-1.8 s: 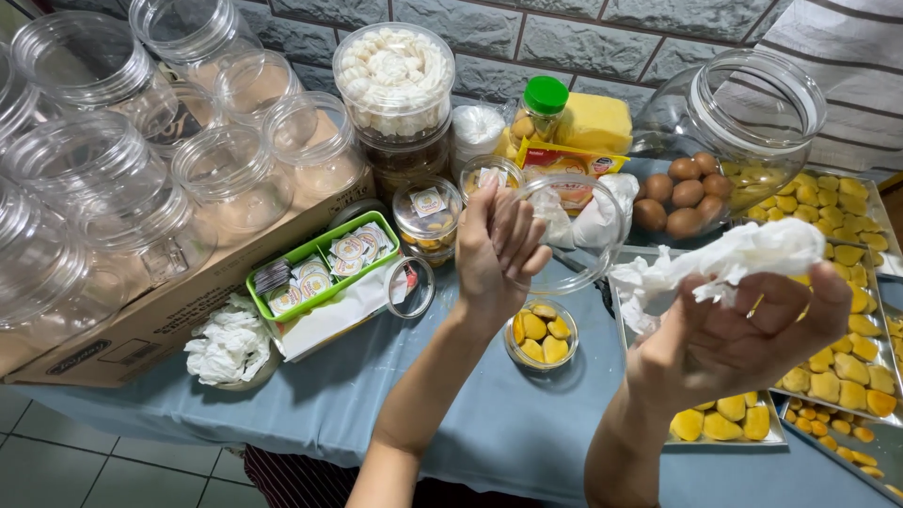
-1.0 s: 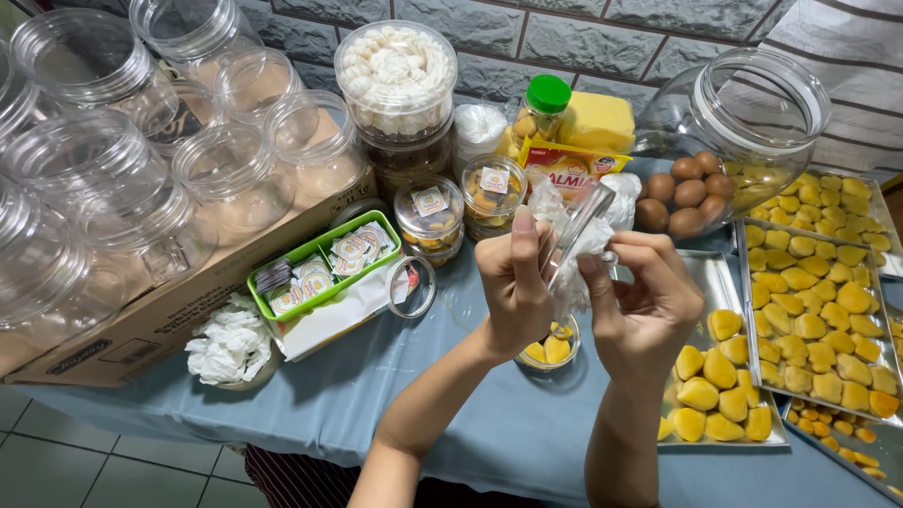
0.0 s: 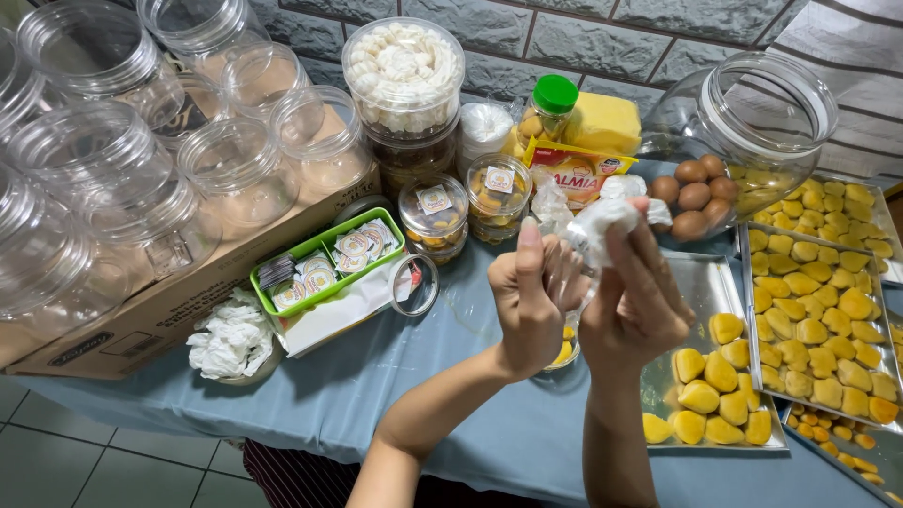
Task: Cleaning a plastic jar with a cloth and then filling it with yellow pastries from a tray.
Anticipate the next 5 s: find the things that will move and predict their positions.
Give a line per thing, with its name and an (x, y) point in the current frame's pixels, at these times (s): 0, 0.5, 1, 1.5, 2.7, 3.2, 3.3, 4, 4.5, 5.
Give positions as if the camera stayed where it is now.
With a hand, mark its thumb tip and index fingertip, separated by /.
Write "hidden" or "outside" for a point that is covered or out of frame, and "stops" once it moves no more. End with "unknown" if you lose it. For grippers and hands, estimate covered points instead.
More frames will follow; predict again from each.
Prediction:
clear round plastic lid: (576, 265) (570, 221) (547, 213) (535, 220) (597, 231) (537, 193) (537, 196) (564, 220) (602, 259) (588, 232)
crumpled white tissue: (601, 229) (538, 228) (495, 242) (565, 196) (605, 252) (520, 206) (520, 226) (553, 250) (605, 256) (573, 236)
left hand: (531, 225)/(550, 305) (516, 184)/(539, 246) (473, 178)/(486, 235) (469, 178)/(497, 242) (577, 248)/(621, 154) (481, 183)/(514, 148) (482, 178)/(517, 146) (531, 204)/(569, 163) (627, 268)/(653, 228) (560, 213)/(600, 190)
right hand: (615, 249)/(606, 232) (565, 246)/(539, 241) (526, 261)/(489, 265) (571, 231)/(571, 202) (605, 211)/(600, 252) (530, 269)/(509, 235) (522, 286)/(515, 260) (543, 280)/(542, 270) (595, 270)/(597, 283) (570, 272)/(566, 286)

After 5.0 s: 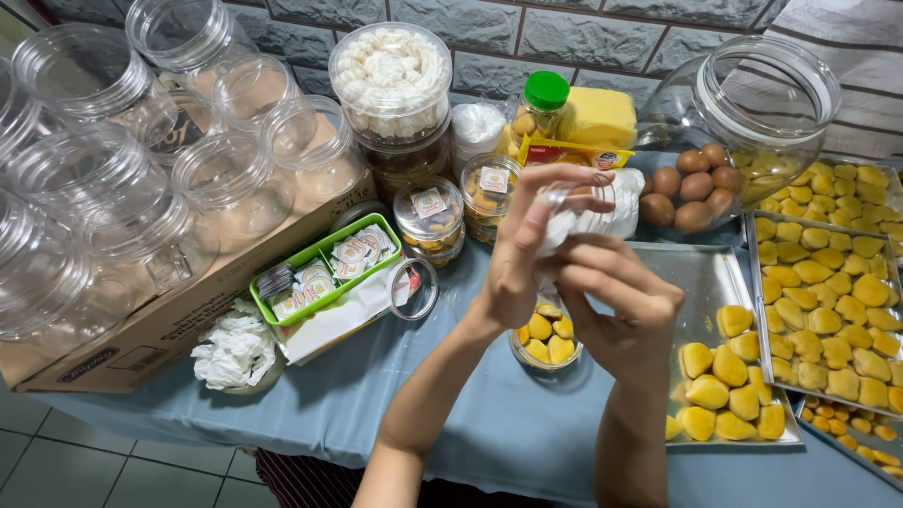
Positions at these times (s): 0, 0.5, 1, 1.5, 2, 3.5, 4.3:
clear round plastic lid: (571, 226) (582, 246) (568, 225) (594, 237) (579, 222) (571, 226) (568, 235)
crumpled white tissue: (560, 230) (587, 228) (553, 232) (597, 237) (546, 266) (551, 260) (560, 262)
left hand: (541, 208)/(583, 183) (566, 217)/(609, 184) (539, 208)/(584, 167) (579, 213)/(615, 181) (536, 189)/(582, 163) (523, 197)/(580, 168) (533, 210)/(590, 190)
right hand: (558, 266)/(554, 282) (582, 233)/(586, 220) (550, 290)/(550, 249) (588, 230)/(603, 219) (559, 268)/(538, 255) (550, 286)/(542, 291) (551, 284)/(558, 280)

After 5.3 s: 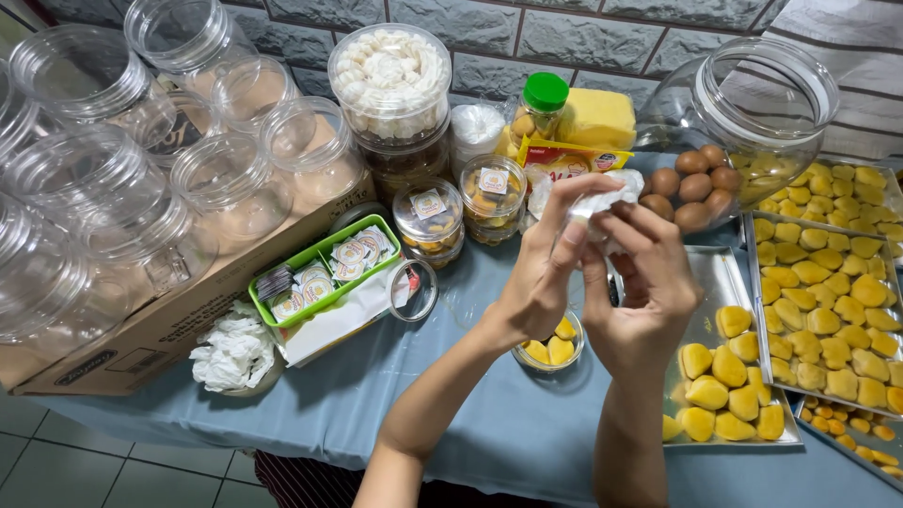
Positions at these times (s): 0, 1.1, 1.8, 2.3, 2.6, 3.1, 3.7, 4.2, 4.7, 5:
clear round plastic lid: (590, 243) (555, 241) (556, 237) (552, 235) (568, 242) (542, 226) (576, 235) (580, 232) (586, 229) (588, 230)
crumpled white tissue: (593, 212) (550, 264) (525, 255) (541, 272) (566, 214) (578, 260) (644, 210) (623, 211) (620, 236) (625, 237)
left hand: (576, 230)/(612, 181) (480, 202)/(579, 188) (469, 206)/(574, 188) (482, 238)/(554, 187) (498, 243)/(569, 190) (462, 194)/(539, 166) (568, 230)/(553, 239) (537, 214)/(552, 242) (559, 219)/(568, 250) (563, 217)/(570, 248)
right hand: (584, 236)/(596, 216) (531, 323)/(538, 312) (493, 352)/(511, 297) (506, 352)/(529, 301) (485, 332)/(544, 227) (545, 299)/(560, 274) (621, 226)/(634, 222) (578, 233)/(591, 235) (589, 233)/(623, 200) (591, 233)/(628, 198)

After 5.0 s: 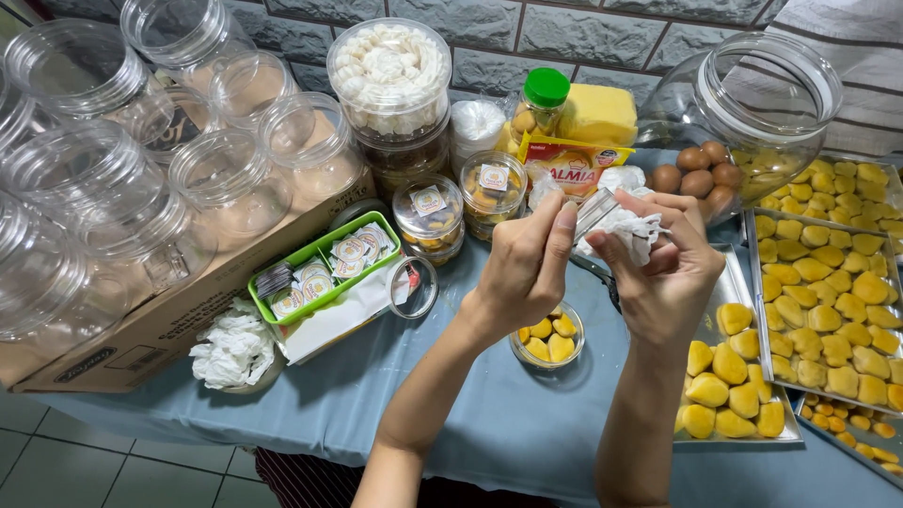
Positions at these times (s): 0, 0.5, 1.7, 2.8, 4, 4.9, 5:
clear round plastic lid: (590, 223) (566, 238) (595, 270) (594, 268) (588, 261) stops
crumpled white tissue: (626, 230) (662, 227) (613, 248) (610, 248) stops
left hand: (565, 210)/(571, 242) (530, 195)/(519, 236) (546, 214)/(564, 261) (547, 215)/(564, 259) (530, 221)/(559, 253) (526, 210)/(552, 245) (527, 212)/(553, 247)
right hand: (593, 227)/(629, 192) (683, 226)/(687, 217) (599, 260)/(606, 220) (577, 265)/(598, 218) (570, 262)/(594, 211) (570, 254)/(600, 209) (567, 252)/(600, 204)

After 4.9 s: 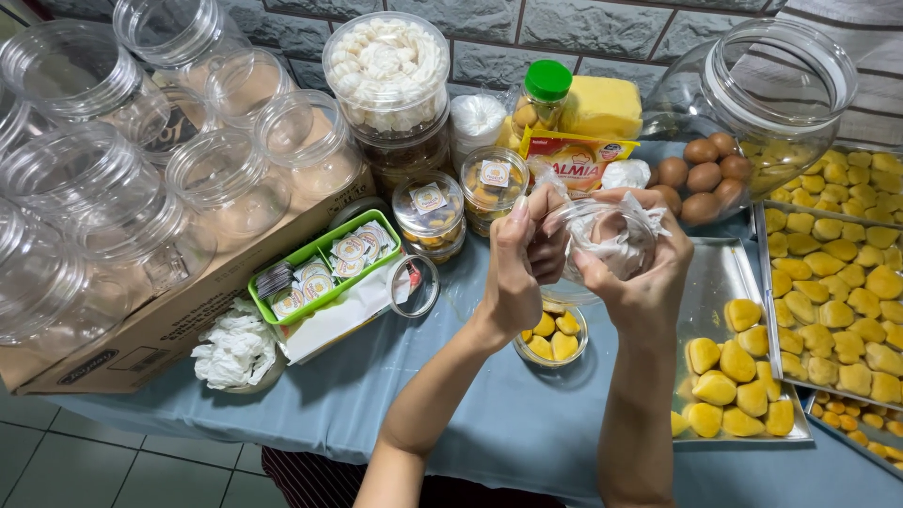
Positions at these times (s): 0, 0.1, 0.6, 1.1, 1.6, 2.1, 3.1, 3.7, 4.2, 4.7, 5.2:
clear round plastic lid: (590, 253) (588, 253) (574, 260) (583, 247) (583, 222) (575, 222) (551, 247) (555, 250) (572, 246) (550, 234) (533, 226)
crumpled white tissue: (612, 236) (610, 236) (622, 254) (613, 233) (604, 227) (649, 207) (565, 291) (567, 293) (566, 278) (632, 229) (570, 205)
left hand: (526, 204)/(554, 240) (527, 206)/(555, 242) (511, 234)/(549, 254) (508, 216)/(544, 246) (521, 221)/(552, 233) (477, 249)/(547, 234) (472, 247)/(520, 239) (468, 249)/(526, 244) (492, 256)/(533, 247) (444, 197)/(505, 233) (429, 201)/(490, 231)
right hand: (573, 248)/(604, 202) (570, 247)/(604, 196) (567, 272)/(609, 215) (616, 242)/(620, 184) (534, 272)/(535, 265) (548, 243)/(556, 241) (553, 235)/(587, 197) (551, 253)/(596, 204) (537, 260)/(596, 194) (698, 267)/(710, 244) (576, 229)/(549, 226)

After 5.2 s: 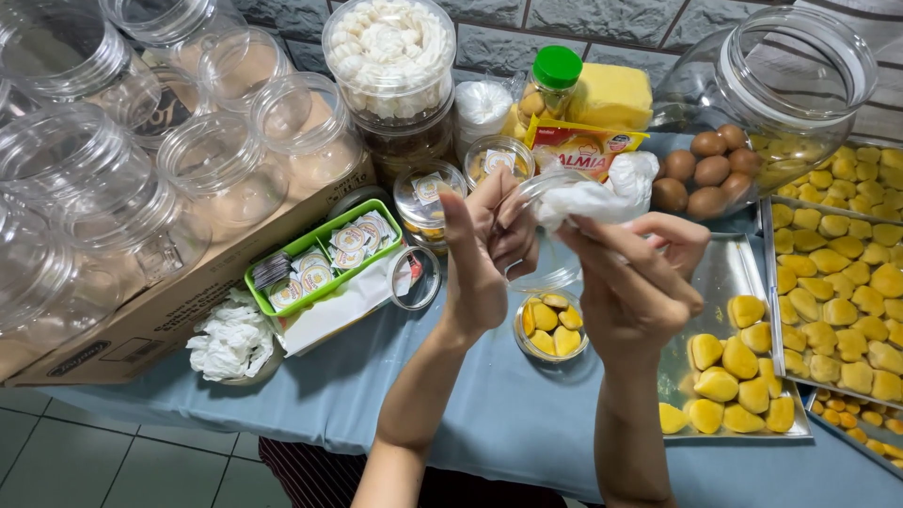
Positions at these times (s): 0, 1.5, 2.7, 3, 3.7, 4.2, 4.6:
clear round plastic lid: (550, 226) (562, 212) (520, 200) (562, 227) (548, 305) (549, 315) (551, 318)
crumpled white tissue: (586, 203) (535, 246) hidden hidden (492, 272) stops
left hand: (442, 198)/(503, 230) (502, 173)/(519, 222) (469, 168)/(489, 220) (537, 173)/(537, 228) (556, 264)/(537, 290) (546, 267)/(542, 273) (521, 272)/(540, 279)
right hand: (593, 229)/(564, 226) (521, 258)/(519, 276) (511, 263)/(522, 255) (544, 237)/(538, 236) (645, 235)/(639, 217) (560, 252)/(574, 238) (519, 350)/(554, 270)

